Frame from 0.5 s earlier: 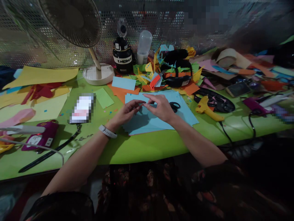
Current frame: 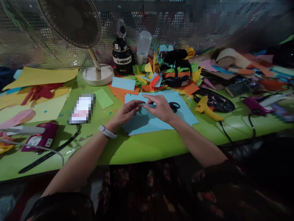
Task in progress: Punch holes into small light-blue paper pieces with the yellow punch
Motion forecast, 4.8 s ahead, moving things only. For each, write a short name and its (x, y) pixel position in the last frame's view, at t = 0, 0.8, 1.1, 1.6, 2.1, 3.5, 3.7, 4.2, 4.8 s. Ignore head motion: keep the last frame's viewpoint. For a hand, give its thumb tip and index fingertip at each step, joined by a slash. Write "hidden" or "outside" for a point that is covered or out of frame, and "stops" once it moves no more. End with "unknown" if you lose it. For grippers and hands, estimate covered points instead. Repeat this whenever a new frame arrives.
yellow hot glue gun: (206, 108) (206, 108) (206, 108) (206, 108) (206, 108) (204, 92) (168, 91) (149, 100) (148, 100)
small notched light-blue paper piece: (141, 99) (140, 99) (140, 99) (139, 98) (138, 98) (137, 95) (136, 95) (132, 95) (131, 94)
left hand: (142, 108)/(145, 104) (142, 107)/(142, 107) (139, 105)/(141, 106) (134, 97)/(135, 104) (139, 105)/(138, 105) (132, 99)/(130, 101) stops
right hand: (143, 106)/(141, 96) (145, 105)/(139, 94) (145, 105)/(139, 93) (149, 98)/(145, 87) (154, 91)/(153, 87) (197, 102)/(196, 97) (159, 98)/(159, 98) (142, 109)/(144, 106) (142, 108)/(143, 105)

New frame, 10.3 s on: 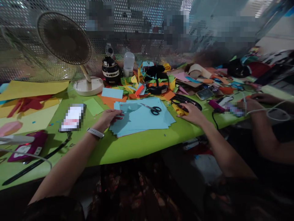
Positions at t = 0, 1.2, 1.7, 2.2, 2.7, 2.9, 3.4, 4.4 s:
small notched light-blue paper piece: (127, 107) (118, 109) (118, 109) (118, 109) (118, 109) (121, 108) (122, 109) (118, 111)
left hand: (124, 111)/(123, 113) (144, 150)/(137, 152) (146, 158)/(139, 159) (145, 159)/(138, 160) (125, 121)/(124, 122) (121, 119)/(120, 109) (122, 118)/(121, 115) (117, 117)/(117, 117)
right hand: (179, 115)/(179, 106) (133, 117)/(129, 109) (102, 129)/(104, 118) (99, 130)/(101, 116) (125, 110)/(122, 106) (128, 109)/(124, 106) (131, 109)/(124, 105) (125, 119)/(117, 110)

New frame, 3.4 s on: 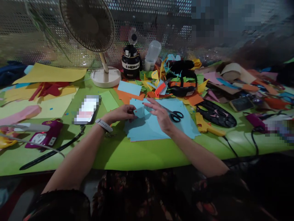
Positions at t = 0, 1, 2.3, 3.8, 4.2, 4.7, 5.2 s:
small notched light-blue paper piece: (142, 110) (138, 112) (137, 113) (143, 110) (143, 112) (145, 104) (145, 105)
left hand: (138, 119)/(137, 115) (134, 118)/(133, 117) (135, 117)/(134, 115) (141, 116)/(134, 118) (142, 122)/(137, 120) (130, 96)/(130, 110) (140, 108)/(139, 108)
right hand: (151, 110)/(143, 104) (143, 121)/(136, 110) (142, 123)/(135, 110) (152, 109)/(148, 103) (145, 115)/(140, 110) (154, 103)/(152, 99) (167, 99)/(164, 92)

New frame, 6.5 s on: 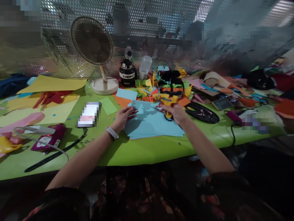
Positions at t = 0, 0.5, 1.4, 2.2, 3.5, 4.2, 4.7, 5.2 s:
yellow hot glue gun: (166, 101) (149, 110) (149, 110) (149, 111) (149, 111) (149, 111) (149, 111) hidden
right hand: (161, 106)/(159, 105) (144, 115)/(145, 114) stops

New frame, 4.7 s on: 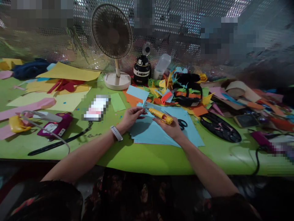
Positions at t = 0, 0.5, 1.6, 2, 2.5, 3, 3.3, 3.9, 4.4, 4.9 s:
yellow hot glue gun: (161, 115) hidden (207, 129) (202, 130) stops
small notched light-blue paper piece: (148, 106) (148, 105) (149, 104) (142, 94) (135, 85) (133, 85) (134, 88) (134, 89) (137, 92) (135, 92)
left hand: (146, 110)/(145, 110) (146, 110)/(145, 110) (143, 106)/(142, 106) (137, 99)/(136, 100) (127, 90)/(126, 92) (125, 90)/(125, 92) (127, 91)/(127, 93) (127, 92)/(127, 94) (130, 95)/(129, 96) (129, 94)/(128, 96)

